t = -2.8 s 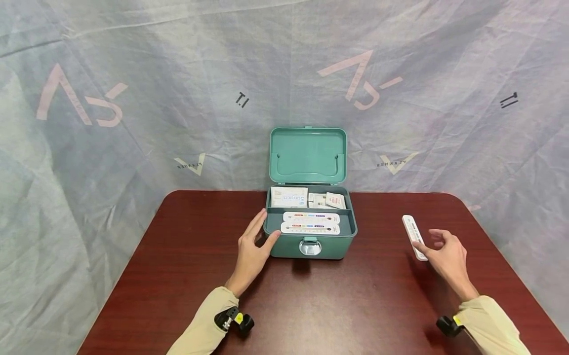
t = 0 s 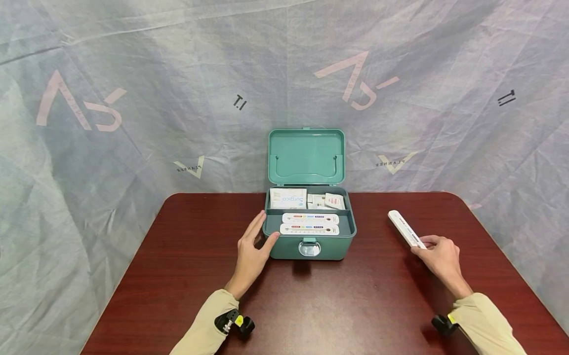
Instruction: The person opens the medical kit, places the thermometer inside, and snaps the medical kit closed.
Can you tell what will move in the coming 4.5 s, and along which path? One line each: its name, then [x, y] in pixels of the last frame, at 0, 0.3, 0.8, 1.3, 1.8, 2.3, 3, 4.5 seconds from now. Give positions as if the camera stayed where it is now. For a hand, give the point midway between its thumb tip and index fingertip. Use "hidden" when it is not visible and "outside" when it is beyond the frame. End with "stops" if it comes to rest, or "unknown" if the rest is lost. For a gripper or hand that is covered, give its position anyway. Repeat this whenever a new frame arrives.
white thermometer case: [407, 231] [402, 228] [398, 224] [395, 223] [394, 221] [392, 219] [387, 215] [378, 208]
right hand: [418, 245] [413, 242] [409, 239] [408, 238] [407, 235] [405, 234] [401, 230] [392, 222]

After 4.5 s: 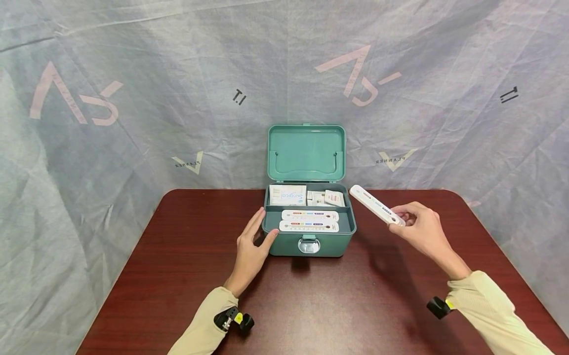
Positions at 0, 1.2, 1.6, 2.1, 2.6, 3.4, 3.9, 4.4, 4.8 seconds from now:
white thermometer case: [378, 206] [365, 207] [361, 208] [355, 209] [351, 210] [340, 212] [338, 213] [335, 211] [331, 211]
right hand: [392, 220] [382, 220] [379, 220] [374, 219] [369, 220] [360, 219] [358, 221] [354, 218] [351, 217]

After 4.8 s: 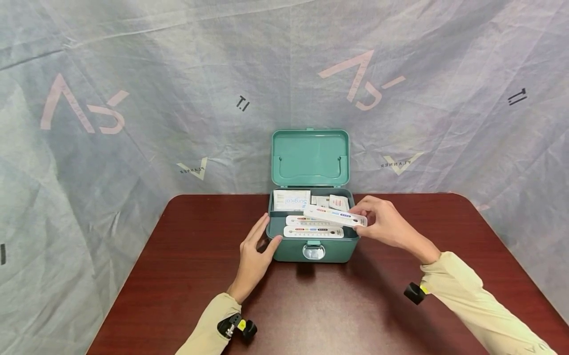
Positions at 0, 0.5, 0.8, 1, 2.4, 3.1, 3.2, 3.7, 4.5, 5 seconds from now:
white thermometer case: [335, 216] [330, 217] [327, 218] [325, 218] [316, 223] stops
right hand: [356, 222] [351, 222] [347, 222] [345, 222] [334, 224] [332, 225] [332, 225] [342, 211] [357, 182] [357, 170]

